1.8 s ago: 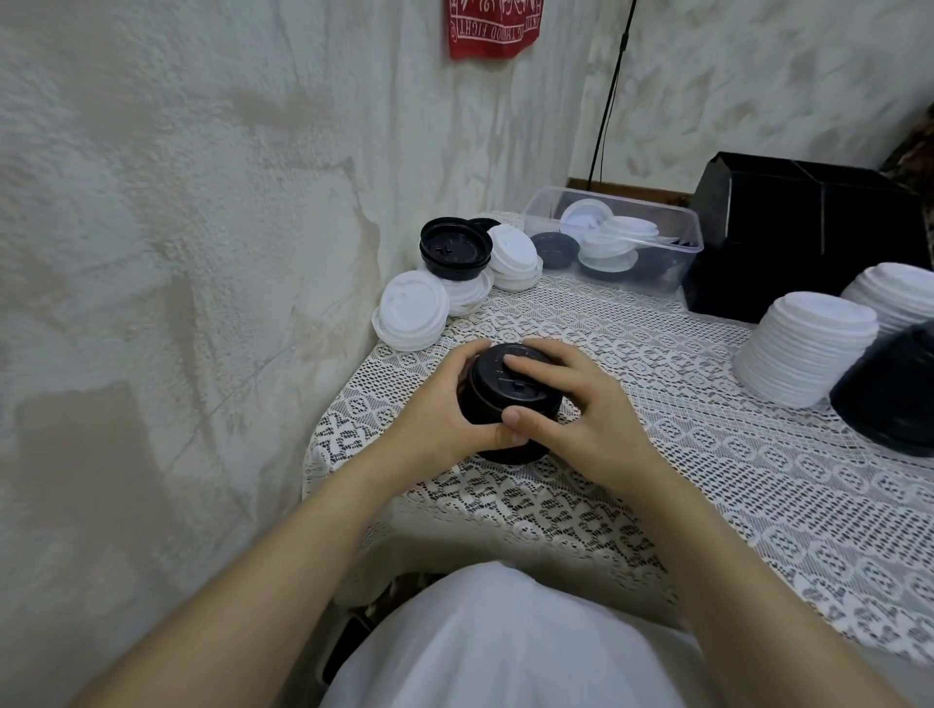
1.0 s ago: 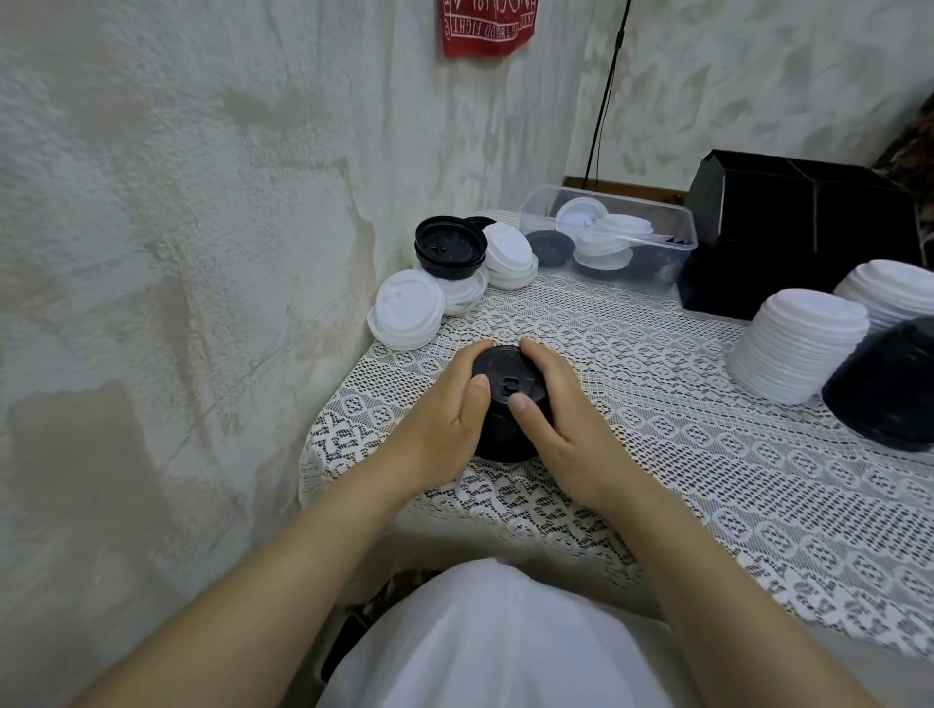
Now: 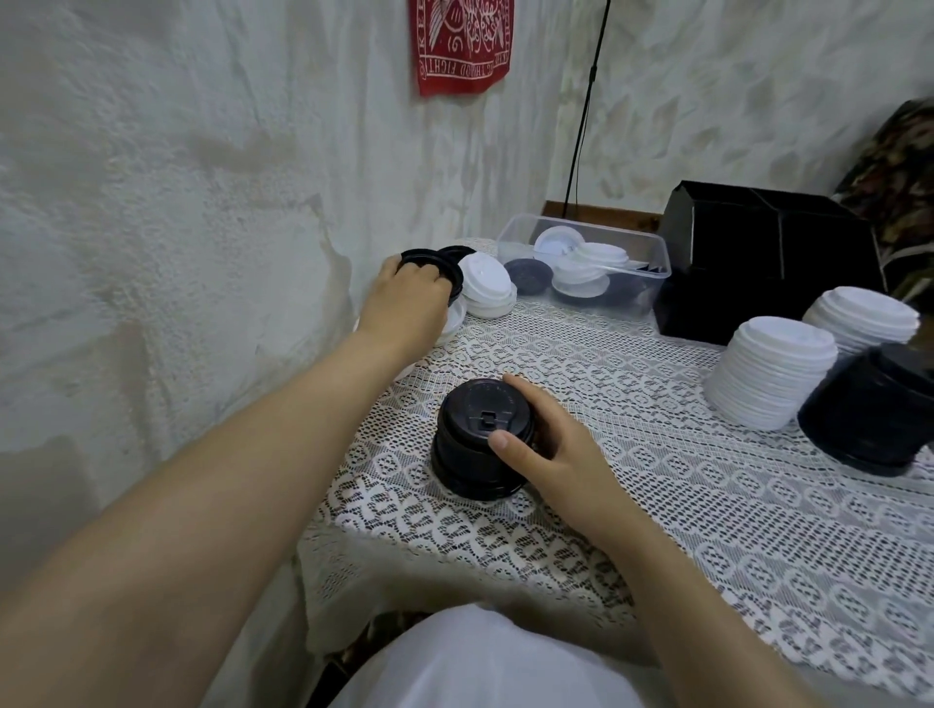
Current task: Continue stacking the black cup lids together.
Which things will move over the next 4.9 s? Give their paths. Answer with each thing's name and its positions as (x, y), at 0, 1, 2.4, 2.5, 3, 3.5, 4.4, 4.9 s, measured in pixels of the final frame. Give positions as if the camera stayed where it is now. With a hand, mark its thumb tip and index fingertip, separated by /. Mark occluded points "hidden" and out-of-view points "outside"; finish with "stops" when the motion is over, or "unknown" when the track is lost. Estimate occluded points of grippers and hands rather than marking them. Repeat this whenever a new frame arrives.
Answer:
black cup lid: (436, 273) (444, 359) (399, 390) (394, 385) (450, 373) (505, 383) (486, 411) (487, 411)
left hand: (434, 295)/(437, 289) (410, 361)/(408, 330) (412, 438)/(394, 349) (411, 430)/(385, 339) (475, 425)/(436, 315) (428, 439)/(391, 352) (432, 438)/(374, 368) (432, 448)/(394, 356)
right hand: (490, 437)/(498, 375) (494, 437)/(500, 377) (493, 435)/(498, 376) (493, 435)/(498, 376) (452, 436)/(482, 332) (501, 426)/(524, 346) (475, 450)/(483, 392) (477, 448)/(486, 393)

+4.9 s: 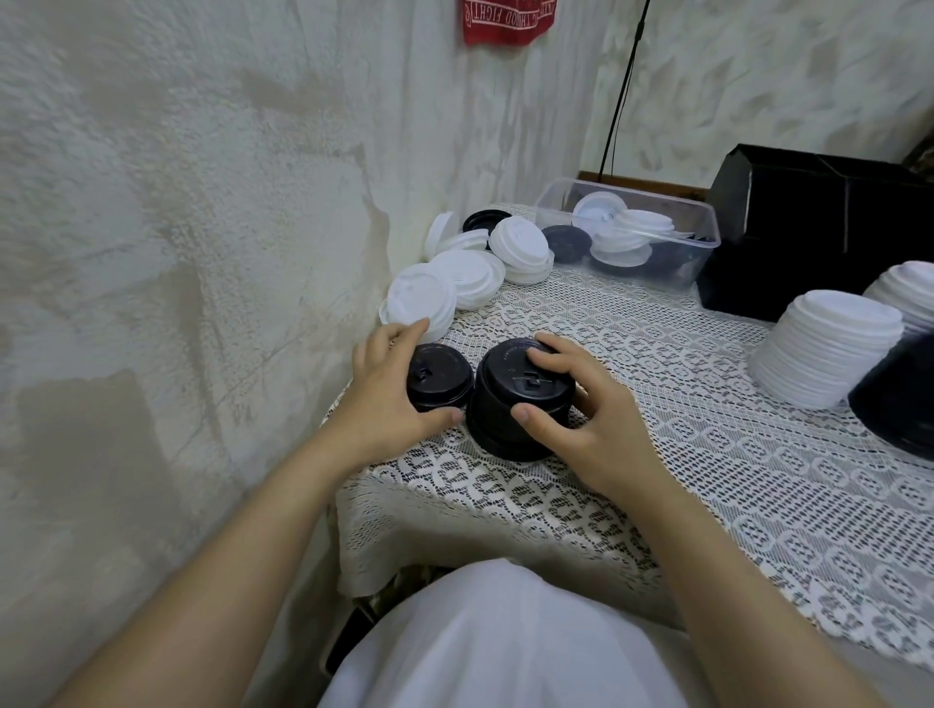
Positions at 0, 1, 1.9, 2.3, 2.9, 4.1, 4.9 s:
black cup lid: (436, 374) (427, 345) (554, 325) (528, 360) (529, 368) (544, 371) hidden
black cup lid: hidden (433, 387) (433, 387) (432, 381) (431, 383) (488, 348) (534, 352)
left hand: (466, 409)/(430, 317) (445, 398)/(406, 306) (457, 392)/(432, 304) (450, 402)/(424, 326) (457, 401)/(420, 324) (514, 381)/(478, 289) (538, 413)/(502, 310)
right hand: (513, 410)/(525, 354) (513, 408)/(523, 351) (547, 360)/(558, 295) (524, 389)/(519, 333) (526, 401)/(519, 345) (528, 397)/(534, 322) (528, 391)/(539, 327)

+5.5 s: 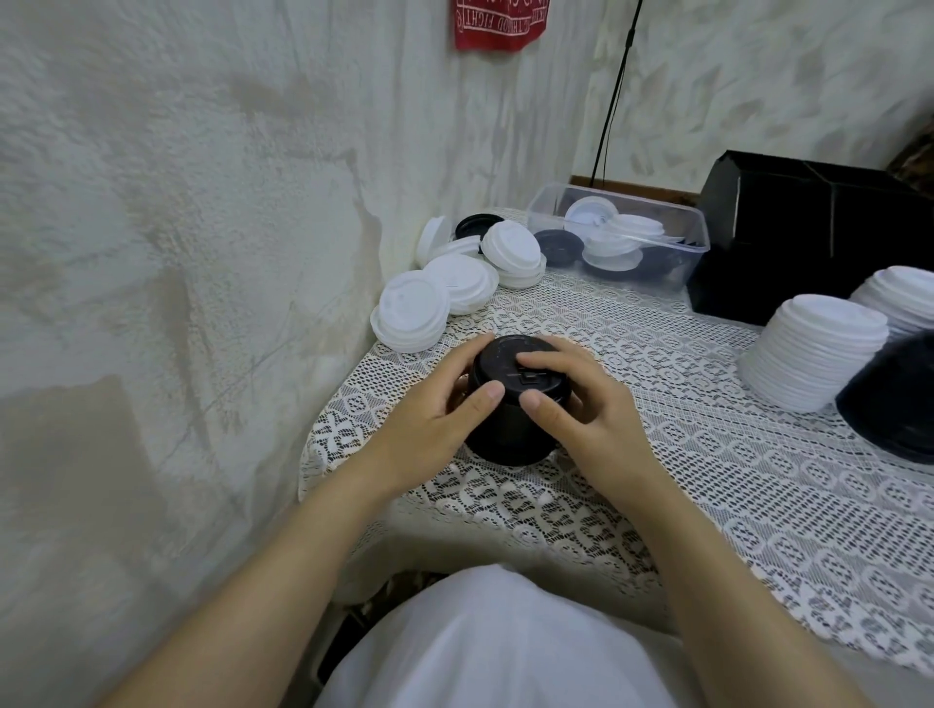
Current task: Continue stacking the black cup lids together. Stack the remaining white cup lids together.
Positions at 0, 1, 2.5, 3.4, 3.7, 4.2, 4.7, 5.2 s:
stack of black cup lids: (515, 401) (525, 399) (673, 300) (670, 296) (672, 288) stops
black cup lid: (520, 366) (524, 365) (680, 274) stops
short stack of white cup lids: (413, 305) (413, 305) (413, 305) (413, 305) (413, 305) (413, 305) (426, 307) (443, 300)
left hand: (502, 384)/(505, 333) (499, 369)/(516, 334) (657, 272)/(668, 258) (646, 276)/(644, 256) (612, 292)/(604, 255) (480, 308)/(458, 253) (439, 332)/(403, 264) (464, 321)/(437, 259)
right hand: (513, 400)/(511, 362) (496, 464)/(522, 358) (643, 347)/(675, 272) (643, 344)/(689, 259) (639, 329)/(693, 248) (517, 314)/(534, 255) (448, 284)/(484, 241) (455, 261)/(480, 247)

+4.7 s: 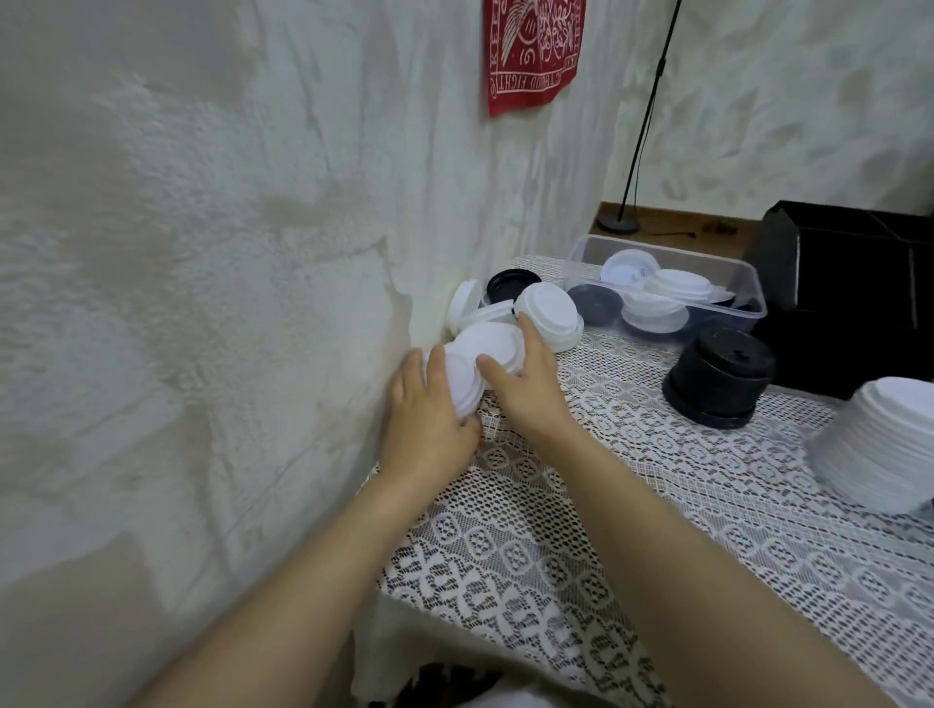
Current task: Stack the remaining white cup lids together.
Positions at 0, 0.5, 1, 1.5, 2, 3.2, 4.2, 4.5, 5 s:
short stack of white cup lids: (455, 381) (473, 369) (569, 399) (574, 405) (585, 413) (585, 413) (682, 448) (718, 508) (713, 508)
white cup lid: (492, 347) (506, 339) (612, 371) (631, 379) (654, 394) stops
small stack of white cup lids: (550, 315) (550, 315) (550, 315) (550, 315) (545, 314) (592, 344) (612, 347) stops
loose bunch of white cup lids: (479, 309) (479, 309) (479, 309) (479, 309) (492, 316) (548, 365) (537, 365) stops
left hand: (470, 409)/(432, 337) (496, 396)/(467, 329) (585, 436)/(570, 351) (570, 376)/(541, 327) (506, 351)/(484, 282) (555, 391)/(551, 329) (653, 409)/(667, 385) (693, 469)/(712, 436) (689, 494)/(736, 429)
right hand: (479, 359)/(517, 310) (486, 333)/(512, 315) (600, 369)/(622, 349) (630, 363)/(656, 327) (535, 342)/(560, 282) (575, 359)/(590, 320) (667, 496)/(665, 403) (714, 554)/(702, 448) (705, 558)/(709, 439)

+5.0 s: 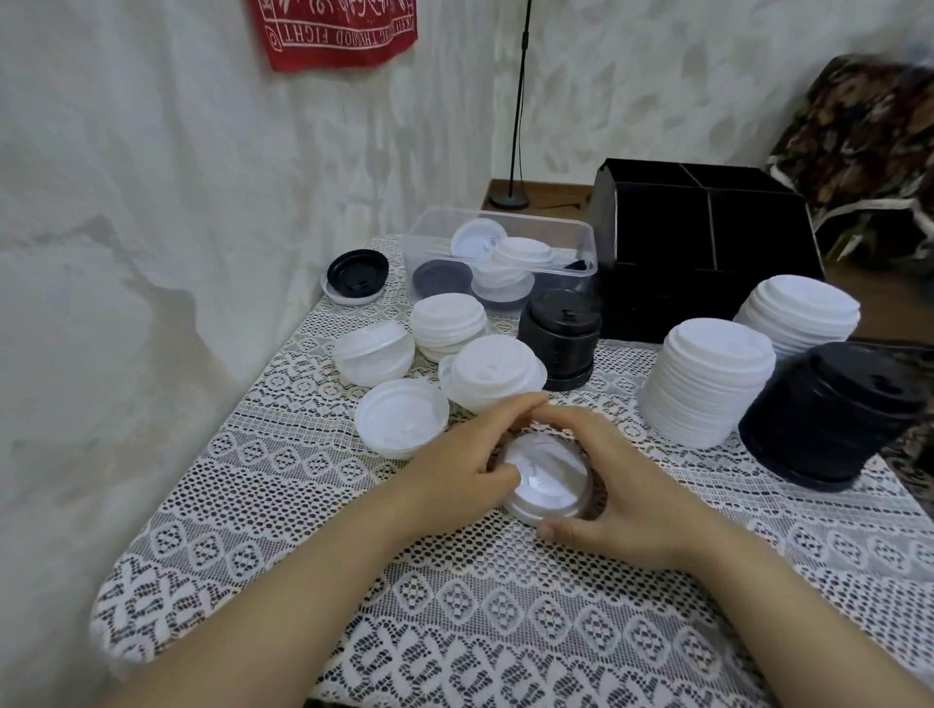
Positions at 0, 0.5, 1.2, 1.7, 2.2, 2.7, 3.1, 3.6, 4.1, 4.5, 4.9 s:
short stack of white cup lids: (544, 477) (555, 488) (534, 489) (531, 494) (532, 502) (530, 507) (529, 499) (530, 500) (529, 498) (532, 505) (532, 505)
white cup lid: (495, 366) (495, 366) (495, 366) (491, 364) (569, 442) (534, 484) (530, 486) (532, 487) (532, 486) (533, 489) hidden
white cup lid: hidden hidden hidden hidden (499, 374) (499, 374) (499, 374) (499, 373) (521, 361) (555, 418) (543, 433)
left hand: (516, 469)/(557, 393) (526, 496)/(559, 405) (536, 528)/(547, 431) (533, 531)/(547, 440) (520, 548)/(520, 394) (519, 550)/(534, 408) (529, 531)/(544, 432) (529, 530)/(539, 427) (532, 530)/(542, 425) (534, 502)/(516, 372) (537, 488)/(518, 400)
right hand: (529, 534)/(525, 409) (550, 538)/(541, 413) (526, 391)/(532, 324) (473, 397)/(486, 322) (563, 488)/(554, 409) (527, 542)/(510, 456) (531, 555)/(511, 460) (525, 413)/(516, 368) (537, 382)/(526, 375) (603, 419)/(587, 373) (555, 496)/(565, 398)

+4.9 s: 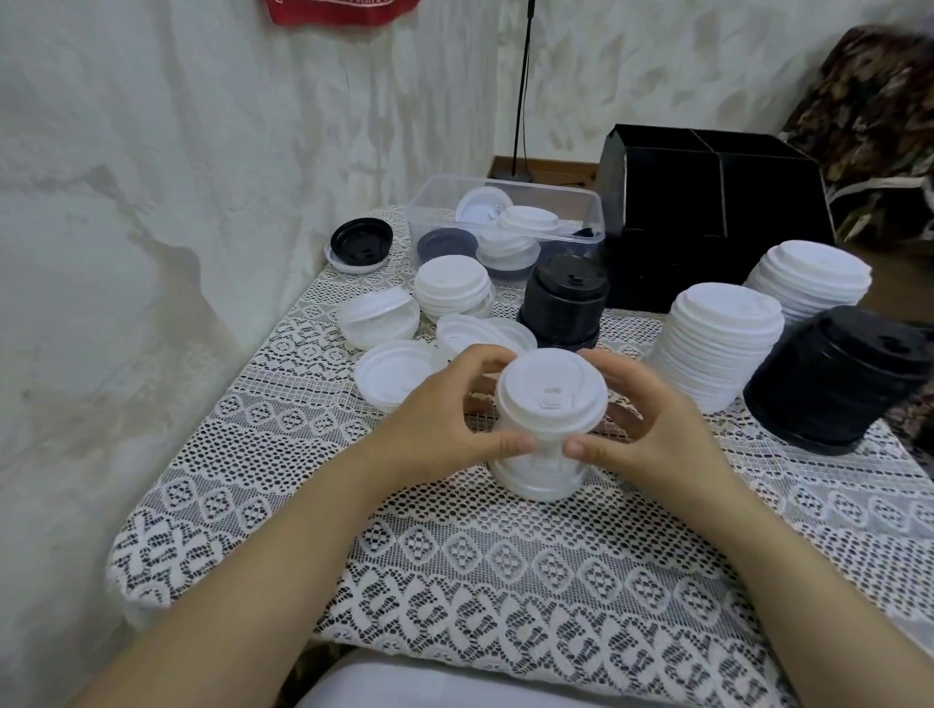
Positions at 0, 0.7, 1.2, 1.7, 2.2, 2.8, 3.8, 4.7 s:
white cup lid: (552, 391) (540, 443) (542, 444) (538, 444) (535, 449) hidden hidden hidden
white cup lid: (476, 336) (476, 336) (476, 336) (485, 349) (539, 368) (553, 426) (539, 443) (538, 447)
white cup lid: (515, 336) (515, 336) (515, 336) (515, 336) (515, 336) (515, 336) (504, 354) (515, 380)
left hand: (545, 446)/(526, 361) (533, 482)/(541, 386) (529, 429)/(542, 378) (456, 374)/(460, 366) (489, 357)/(507, 336) (526, 447)/(529, 360) (480, 375)/(506, 352) (476, 317)/(494, 298)
right hand: (563, 453)/(573, 358) (541, 508)/(547, 393) (544, 497)/(539, 392) (547, 502)/(538, 393) (552, 445)/(593, 320) (557, 476)/(547, 393) (546, 501)/(528, 411) (570, 423)/(580, 331)

